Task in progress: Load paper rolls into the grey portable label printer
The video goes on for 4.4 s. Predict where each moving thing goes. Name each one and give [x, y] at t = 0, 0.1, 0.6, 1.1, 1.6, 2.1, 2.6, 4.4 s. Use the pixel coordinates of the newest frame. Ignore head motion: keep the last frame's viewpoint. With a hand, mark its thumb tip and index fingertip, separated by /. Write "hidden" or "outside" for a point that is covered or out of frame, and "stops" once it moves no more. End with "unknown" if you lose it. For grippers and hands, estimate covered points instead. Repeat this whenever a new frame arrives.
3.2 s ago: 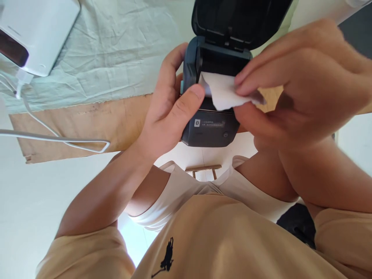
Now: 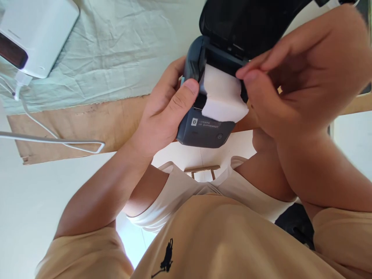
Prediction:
grey portable label printer: [214, 97] [213, 98] [215, 99] [215, 90] [215, 88] [216, 88] [213, 90] [213, 90]
thick white paper roll: [223, 88] [223, 89] [230, 92] [325, 21] [266, 37] [269, 34] [269, 34] hidden
thin white paper roll with black core: [325, 12] [325, 12] [325, 12] [325, 12] [325, 12] [318, 14] [284, 56] hidden
left hand: [217, 76]/[223, 72] [222, 79]/[225, 72] [217, 82]/[226, 70] [205, 62]/[211, 76] [211, 62]/[206, 71] [215, 63]/[207, 75] [209, 64]/[205, 75] [224, 89]/[205, 69]
right hand: [244, 72]/[243, 76] [238, 77]/[239, 78] [223, 109]/[223, 80] [283, 42]/[285, 23] [252, 65]/[262, 22] [295, 44]/outside [264, 79]/[278, 45] unknown

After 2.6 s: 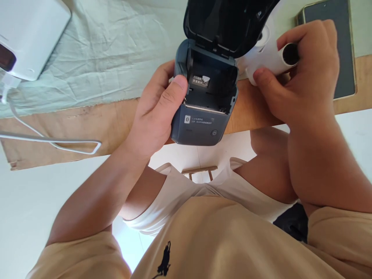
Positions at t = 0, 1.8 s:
left hand: [200, 69]/[197, 79] [214, 94]/[197, 73]

